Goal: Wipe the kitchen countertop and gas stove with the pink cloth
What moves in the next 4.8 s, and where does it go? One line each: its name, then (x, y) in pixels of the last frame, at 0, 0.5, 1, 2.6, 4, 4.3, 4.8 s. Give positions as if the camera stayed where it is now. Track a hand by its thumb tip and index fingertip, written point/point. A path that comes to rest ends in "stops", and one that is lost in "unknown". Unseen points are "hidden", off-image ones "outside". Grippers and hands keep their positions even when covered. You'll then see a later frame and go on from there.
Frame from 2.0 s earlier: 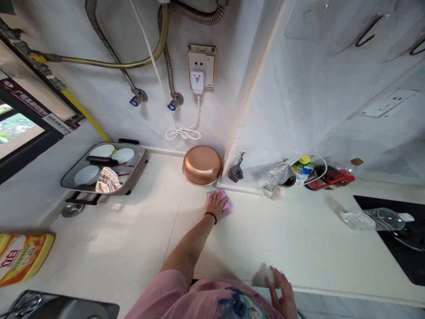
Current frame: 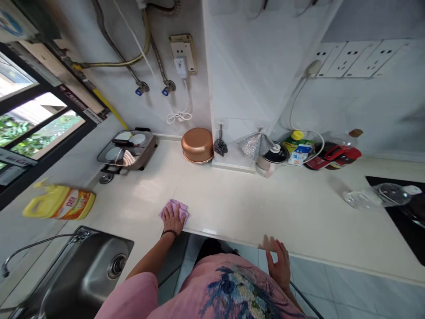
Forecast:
pink cloth: (175, 212) (237, 222) (245, 214) (239, 197) (266, 230) (253, 220) (263, 187)
left hand: (184, 216)/(178, 206) (246, 238)/(244, 220) (253, 227)/(252, 211) (245, 207)/(244, 194) (273, 248)/(277, 231) (261, 234)/(261, 216) (270, 194)/(267, 182)
right hand: (268, 253)/(273, 241) (292, 287)/(299, 275) (300, 296)/(308, 284) (284, 280)/(289, 272) unknown

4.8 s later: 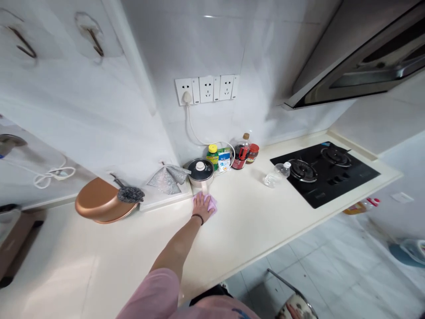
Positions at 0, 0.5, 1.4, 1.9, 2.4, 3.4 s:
pink cloth: (206, 205) (220, 231) (192, 259) (253, 234) (183, 228) (217, 216)
left hand: (214, 209)/(208, 197) (231, 243)/(227, 225) (198, 271)/(200, 253) (264, 250)/(263, 232) (191, 233)/(187, 220) (227, 227)/(225, 212)

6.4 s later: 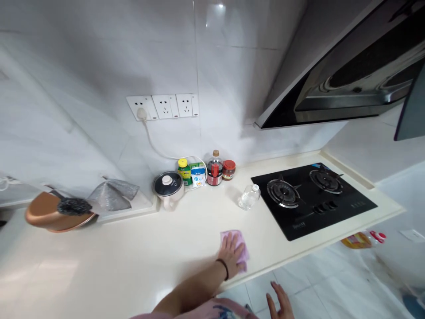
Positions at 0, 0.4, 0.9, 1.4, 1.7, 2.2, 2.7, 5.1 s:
pink cloth: (234, 249) (183, 247) (126, 275) (215, 232) (221, 263) (113, 301) (182, 262) (156, 285)
clear plastic bottle: (249, 197) (249, 197) (249, 197) (249, 197) (249, 197) (249, 197) (249, 197) (185, 265)
left hand: (245, 265)/(243, 242) (193, 259)/(189, 242) (140, 266)/(126, 262) (227, 246)/(221, 228) (227, 287)/(230, 262) (124, 310)/(123, 289) (193, 278)/(190, 255) (173, 280)/(157, 270)
right hand: (267, 293)/(269, 282) (250, 279)/(252, 265) (251, 295)/(254, 279) outside/(271, 303) (255, 310)/(259, 294) (232, 289)/(235, 272) (245, 293)/(247, 277) (179, 254)/(185, 250)

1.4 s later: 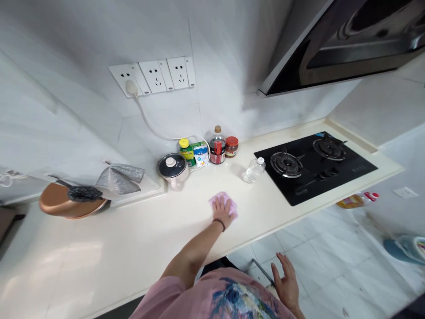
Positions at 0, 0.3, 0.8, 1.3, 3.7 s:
pink cloth: (223, 206) (231, 230) (141, 266) (196, 232) (175, 252)
clear plastic bottle: (254, 170) (254, 170) (254, 170) (254, 170) (197, 236)
left hand: (235, 216)/(228, 201) (238, 247)/(239, 229) (152, 272)/(147, 257) (207, 243)/(202, 226) (190, 246)/(174, 240)
right hand: (274, 268)/(276, 256) (263, 262)/(266, 250) (243, 249)/(244, 235) (254, 250)/(255, 239) (193, 226)/(198, 223)

